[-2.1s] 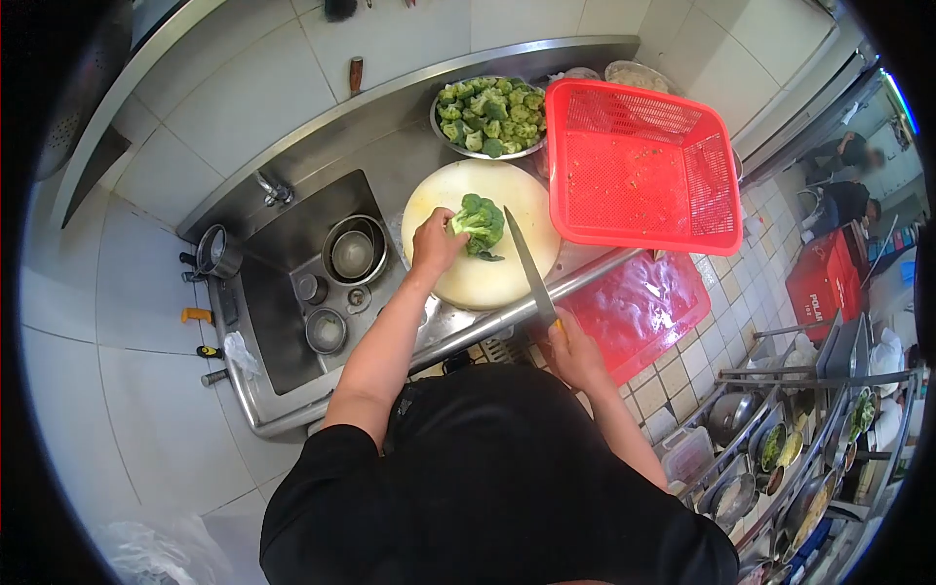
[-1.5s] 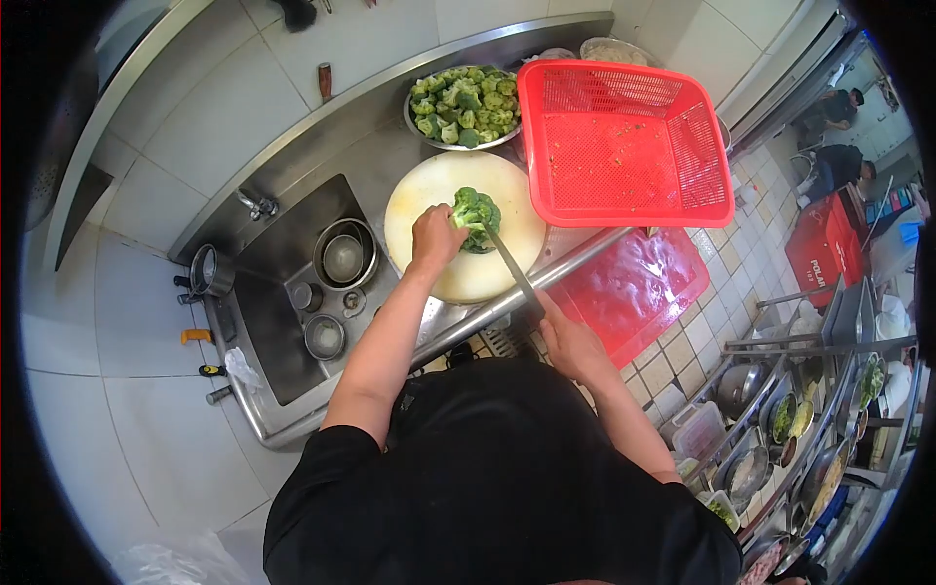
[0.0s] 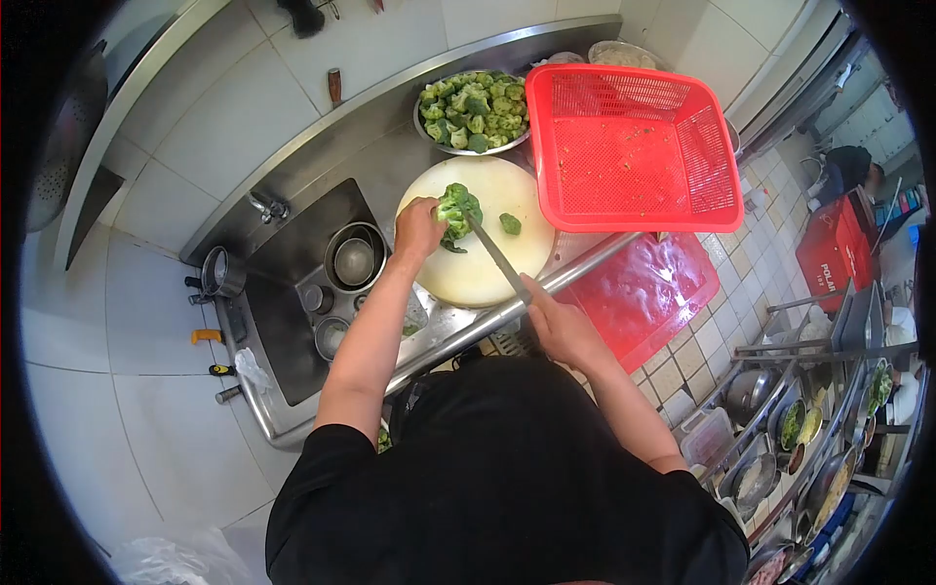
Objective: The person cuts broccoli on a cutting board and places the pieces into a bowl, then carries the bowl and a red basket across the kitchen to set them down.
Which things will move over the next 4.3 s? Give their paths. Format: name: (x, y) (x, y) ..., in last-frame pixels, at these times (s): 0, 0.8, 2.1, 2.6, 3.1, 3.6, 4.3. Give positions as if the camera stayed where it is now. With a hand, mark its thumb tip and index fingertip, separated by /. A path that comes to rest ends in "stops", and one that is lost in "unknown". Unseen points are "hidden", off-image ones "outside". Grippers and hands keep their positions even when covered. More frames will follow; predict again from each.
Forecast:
broccoli head with stalk: (456, 214) (442, 212) (439, 221) (445, 222) (436, 221) (446, 229) (434, 232)
left hand: (445, 224)/(439, 204) (428, 227)/(426, 206) (435, 234)/(419, 223) (442, 233)/(427, 219) (430, 229)/(420, 219) (439, 243)/(430, 239) (424, 243)/(414, 225)
right hand: (536, 310)/(532, 274) (541, 299)/(537, 263) (537, 312)/(530, 276) (512, 293)/(510, 262) (531, 314)/(531, 282) (532, 318)/(524, 283) (525, 307)/(519, 274)

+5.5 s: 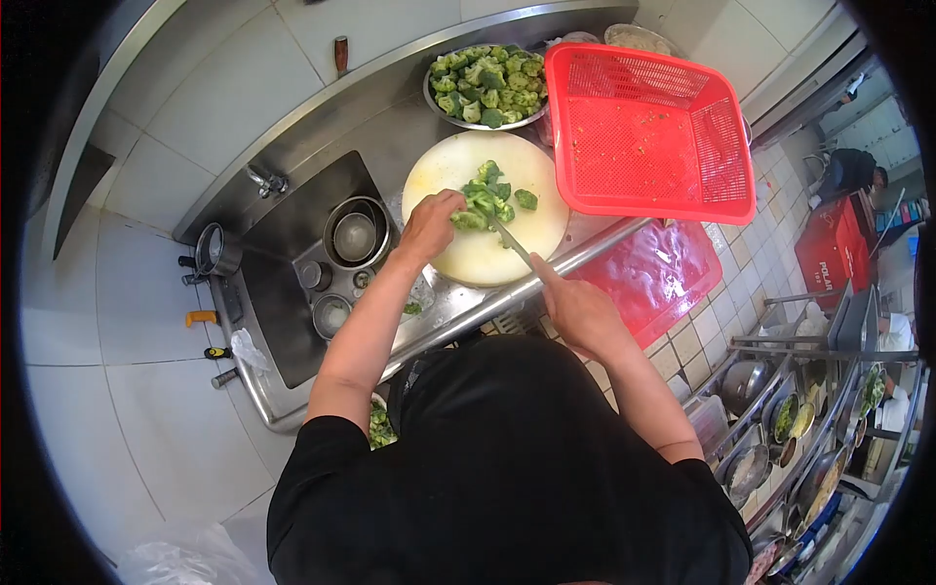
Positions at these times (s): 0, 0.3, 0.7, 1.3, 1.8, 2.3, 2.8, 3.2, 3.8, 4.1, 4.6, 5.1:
kitchen knife with orange handle: (522, 254) (518, 244) (501, 255) (486, 256) (483, 258) (530, 261) (535, 267) (548, 302) (516, 267) (499, 281) stops
broccoli head with stalk: (471, 214) (463, 210) (438, 214) (436, 219) (430, 226) (335, 447) hidden hidden hidden hidden hidden hidden
large broccoli floret: hidden hidden hidden hidden hidden (459, 211) (473, 205) (462, 185) (448, 232) (449, 241) stops
left hand: (444, 221)/(462, 210) (439, 220)/(452, 205) (430, 229)/(424, 212) (429, 234)/(424, 219) (428, 244)/(420, 225) (332, 450)/(330, 436) (472, 222)/(471, 194) (448, 177)/(465, 178) (445, 240)/(443, 216) (448, 247)/(439, 236) stops
right hand: (550, 290)/(542, 254) (546, 275)/(542, 242) (539, 299)/(531, 263) (507, 288)/(503, 255) (507, 291)/(505, 259) (557, 308)/(557, 273) (563, 314)/(565, 279) (573, 352)/(575, 318) (548, 307)/(544, 277) (540, 321)/(529, 287) stops

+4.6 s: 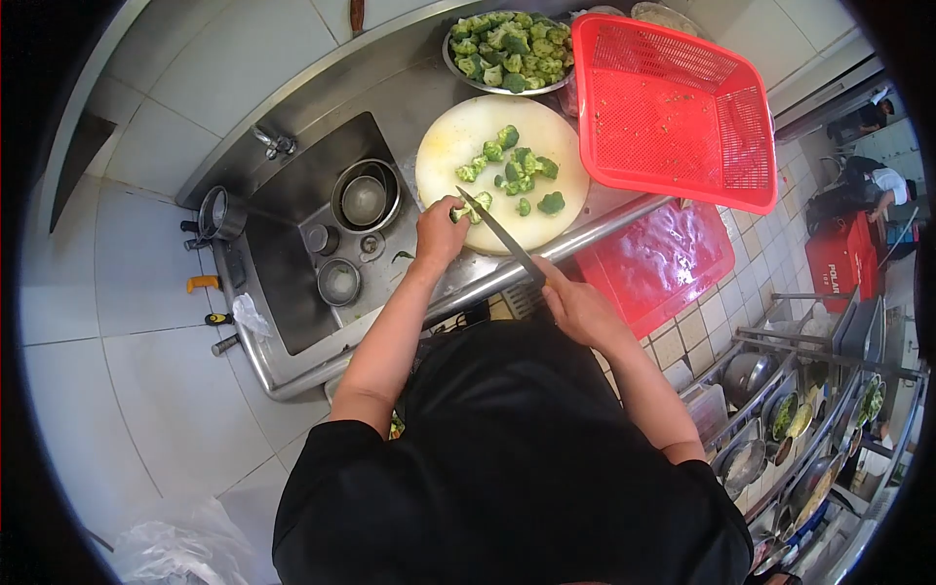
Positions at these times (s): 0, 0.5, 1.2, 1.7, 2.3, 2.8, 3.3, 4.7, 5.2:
kitchen knife with orange handle: (513, 247) (515, 250) (522, 257) (580, 219) (522, 205) (540, 129) (544, 18) (613, 18) (628, 31)
handful of cut broccoli florets: (521, 168) (521, 168) (521, 168) (521, 168) (519, 165) (524, 155) (506, 24) hidden hidden
left hand: (468, 217)/(461, 206) (465, 214)/(458, 201) (457, 215)/(456, 206) (529, 224)/(521, 145) (514, 199)/(533, 164) (515, 176)/(534, 152) (503, 49)/(507, 26) (575, 47)/(578, 33) (573, 52)/(571, 31)
right hand: (551, 291)/(543, 254) (553, 294)/(548, 257) (563, 301)/(555, 269) (587, 280)/(599, 251) (541, 257)/(554, 228) (571, 239)/(575, 212) (561, 76)/(563, 55) (647, 102)/(654, 83) (665, 129)/(673, 107)

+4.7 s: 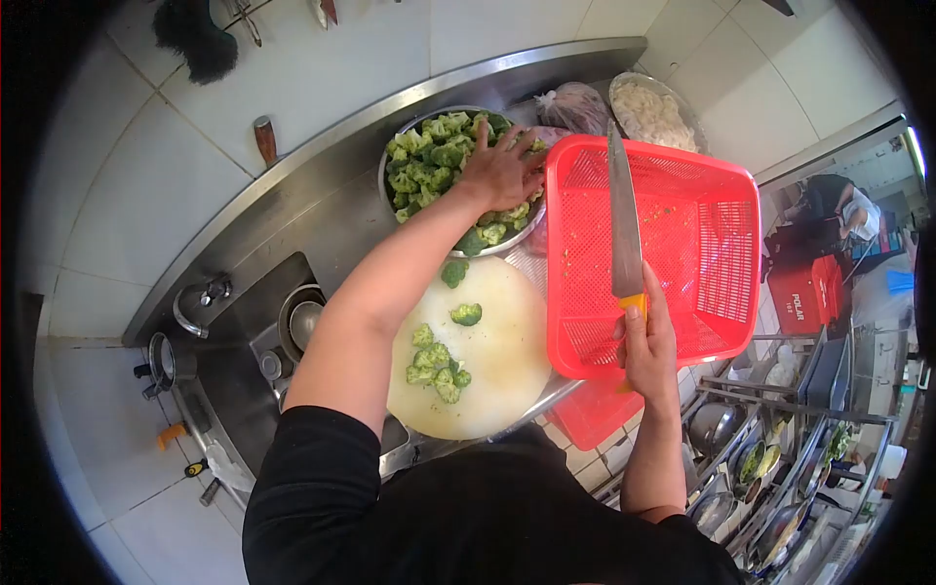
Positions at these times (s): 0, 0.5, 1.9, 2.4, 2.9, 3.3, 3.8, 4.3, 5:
kitchen knife with orange handle: (627, 256) (643, 283) (515, 351) (499, 333) stops
metal bowl of broccoli florets: (462, 181) (462, 181) (462, 181) (462, 181) (462, 181) (457, 179) (452, 177) (394, 197) (358, 323)
small bunch of cut broccoli florets: (436, 366) (436, 366) (462, 365) (434, 207) hidden hidden hidden hidden hidden
left hand: (543, 177)/(548, 148) (541, 182)/(538, 145) (469, 381)/(473, 351) (453, 222)/(443, 187) (513, 167)/(503, 132) (397, 198)/(402, 205) (393, 189)/(402, 196) (333, 242)/(344, 246) (316, 397)/(327, 388)
right hand: (635, 307)/(646, 266) (651, 346)/(664, 305) (530, 399)/(529, 371) (521, 393)/(524, 362) (536, 407)/(537, 383) (574, 389)/(565, 398) (490, 390)/(487, 372) (488, 360)/(492, 335) (410, 399)/(407, 392)

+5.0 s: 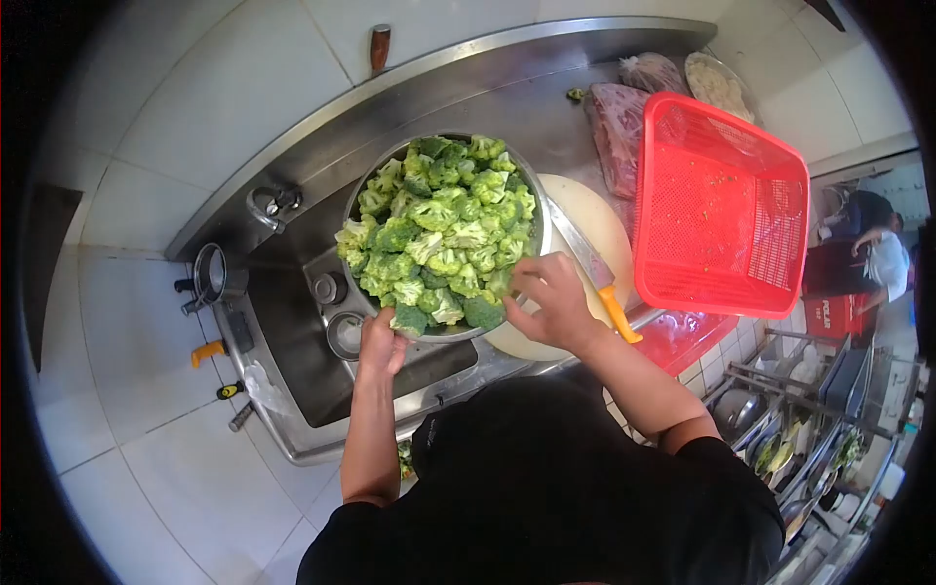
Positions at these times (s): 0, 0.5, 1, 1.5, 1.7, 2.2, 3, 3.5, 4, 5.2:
metal bowl of broccoli florets: (443, 237) (437, 244) (442, 247) (446, 236) (451, 231) (481, 223) (634, 322) (664, 267) (667, 256) (687, 248)
red plastic basket: (720, 209) (720, 209) (720, 209) (720, 209) (720, 209) (720, 209) (720, 209) (720, 209) (626, 93) (269, 168)
left hand: (395, 303)/(407, 296) (391, 314)/(391, 302) (392, 311)/(391, 299) (392, 300)/(401, 291) (395, 297)/(406, 293) (392, 261)/(405, 246) (590, 258)/(591, 260) (454, 153)/(455, 159) (497, 81)/(492, 86) (196, 248)/(204, 232)
right hand: (515, 297)/(517, 286) (564, 101)/(563, 96) (554, 129)/(557, 121) (429, 200)/(425, 173) (548, 215)/(555, 197) (567, 278)/(562, 258) (616, 395)/(623, 380) (658, 308)/(662, 302) (657, 295)/(656, 298) (290, 174)/(301, 169)

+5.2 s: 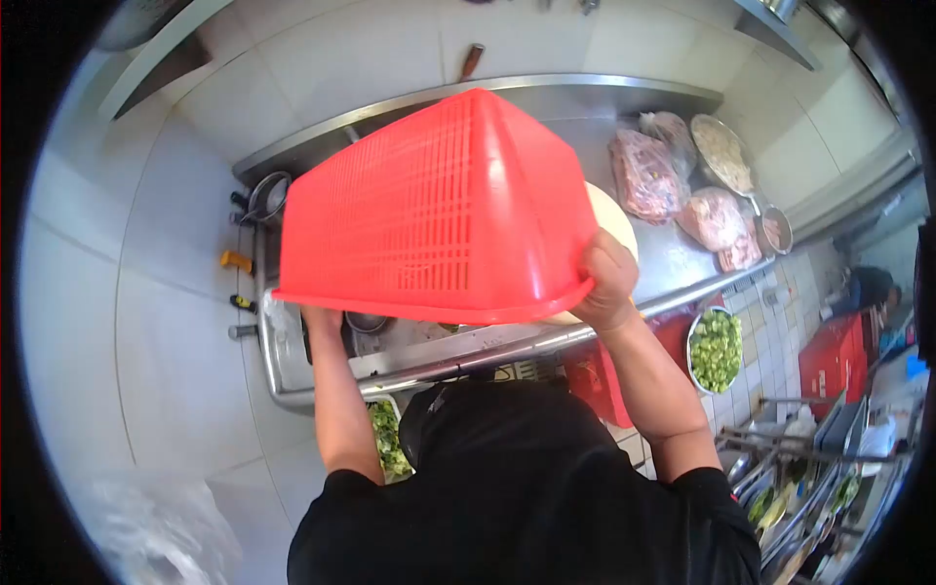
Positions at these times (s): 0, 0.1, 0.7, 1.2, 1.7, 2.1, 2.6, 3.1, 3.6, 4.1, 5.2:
red plastic basket: (436, 215) (435, 211) (730, 398) (779, 433) (772, 438) (802, 431) (833, 378) (848, 324) (849, 330) (845, 348) (864, 348)
left hand: (304, 262)/(311, 246) (302, 280)/(302, 259) (297, 273)/(269, 254) (666, 353)/(664, 314) (724, 395)/(725, 387) (795, 379)/(795, 371) (815, 370)/(812, 368) (834, 320)/(831, 319) (846, 316)/(842, 311) (828, 291)/(825, 289) (838, 303)/(834, 300)
right hand: (555, 265)/(585, 272) (530, 270)/(563, 270) (653, 343)/(671, 349) (759, 522)/(766, 517) (751, 497)/(755, 491) (786, 482)/(785, 480) (818, 420)/(816, 417) (832, 357)/(818, 358) (839, 355)/(834, 352) (834, 359)/(828, 360) (859, 361)/(849, 363)

